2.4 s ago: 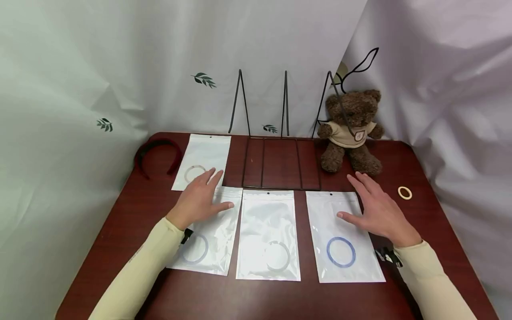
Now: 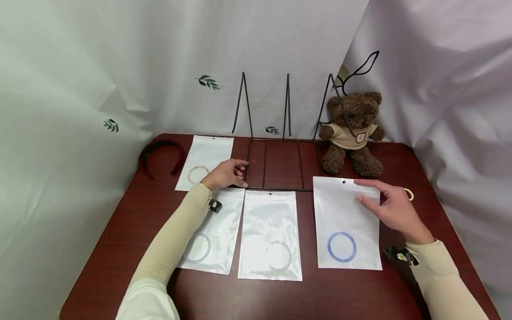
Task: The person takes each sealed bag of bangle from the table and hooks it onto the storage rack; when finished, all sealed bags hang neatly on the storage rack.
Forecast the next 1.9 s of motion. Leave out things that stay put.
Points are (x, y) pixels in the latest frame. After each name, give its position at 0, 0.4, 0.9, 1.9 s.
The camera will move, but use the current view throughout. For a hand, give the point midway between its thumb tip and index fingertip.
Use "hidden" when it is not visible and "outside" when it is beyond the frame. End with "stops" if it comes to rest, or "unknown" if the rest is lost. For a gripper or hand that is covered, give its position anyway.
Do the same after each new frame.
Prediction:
white sealed bag with blue bangle: (346, 222) (344, 213) (345, 192) (346, 161)
right hand: (356, 191) (359, 184) (368, 164) (372, 132)

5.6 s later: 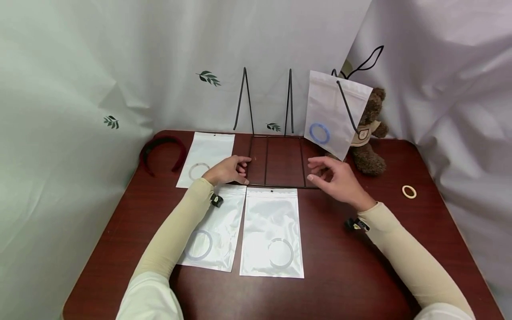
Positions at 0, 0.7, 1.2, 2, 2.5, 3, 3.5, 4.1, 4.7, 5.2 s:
white sealed bag with white bangle: (272, 231) (272, 231) (275, 230) (286, 206) (286, 190) (291, 170) (292, 156) (288, 139) (287, 123) (287, 118)
right hand: (307, 170) (286, 202) (291, 200) (307, 175) (309, 167) (314, 149) (316, 133) (311, 111) (310, 92) (310, 89)

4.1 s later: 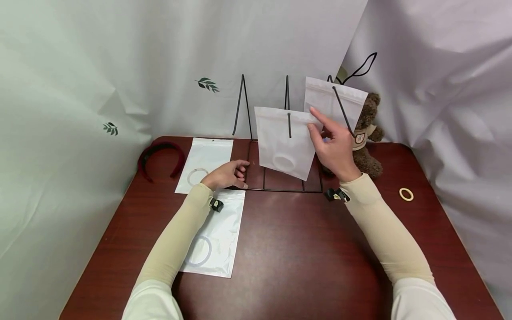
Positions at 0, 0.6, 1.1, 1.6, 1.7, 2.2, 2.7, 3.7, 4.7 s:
white sealed bag with white bangle: (286, 143) (285, 127) (285, 122) stops
left hand: (244, 176) (245, 176) (244, 176) (244, 176) (244, 176) (245, 176) (244, 176) (245, 176) (213, 185)
right hand: (308, 115) (307, 97) (307, 94) (318, 111) (319, 118) (310, 161) (311, 185) (318, 197) (319, 197)

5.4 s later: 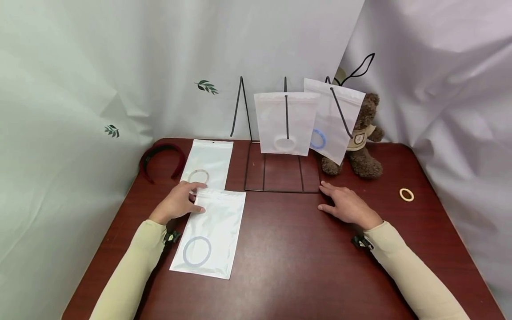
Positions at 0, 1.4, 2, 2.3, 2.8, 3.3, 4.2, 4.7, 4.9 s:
white sealed bag with lavender bangle: (210, 232) (214, 213) (219, 196) (225, 185) (229, 167) (233, 165) (241, 144) (242, 129) (244, 125)
left hand: (199, 200) (202, 183) (197, 169) (200, 165) (202, 151) (207, 149) (216, 125) (220, 109) (221, 105)

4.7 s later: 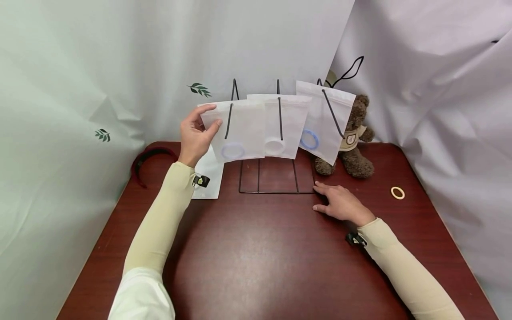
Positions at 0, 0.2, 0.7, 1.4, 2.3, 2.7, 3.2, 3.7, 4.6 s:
white sealed bag with beige bangle: (206, 170) (206, 170) (206, 170) (206, 170) (206, 170) (205, 172) (204, 172) (202, 171) (198, 163)
left hand: (213, 111) (214, 107) (212, 107) (190, 121) (202, 148) (205, 148) (204, 145) (200, 142) (179, 139)

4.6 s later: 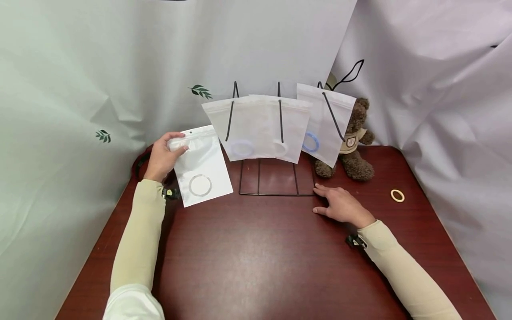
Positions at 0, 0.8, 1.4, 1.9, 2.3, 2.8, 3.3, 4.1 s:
white sealed bag with beige bangle: (200, 164) (173, 151) (195, 164) (215, 164) (225, 167) (232, 162) (234, 150) (238, 141)
left hand: (180, 140) (148, 140) (168, 147) (193, 146) (204, 147) (212, 143) (216, 128) (218, 119)

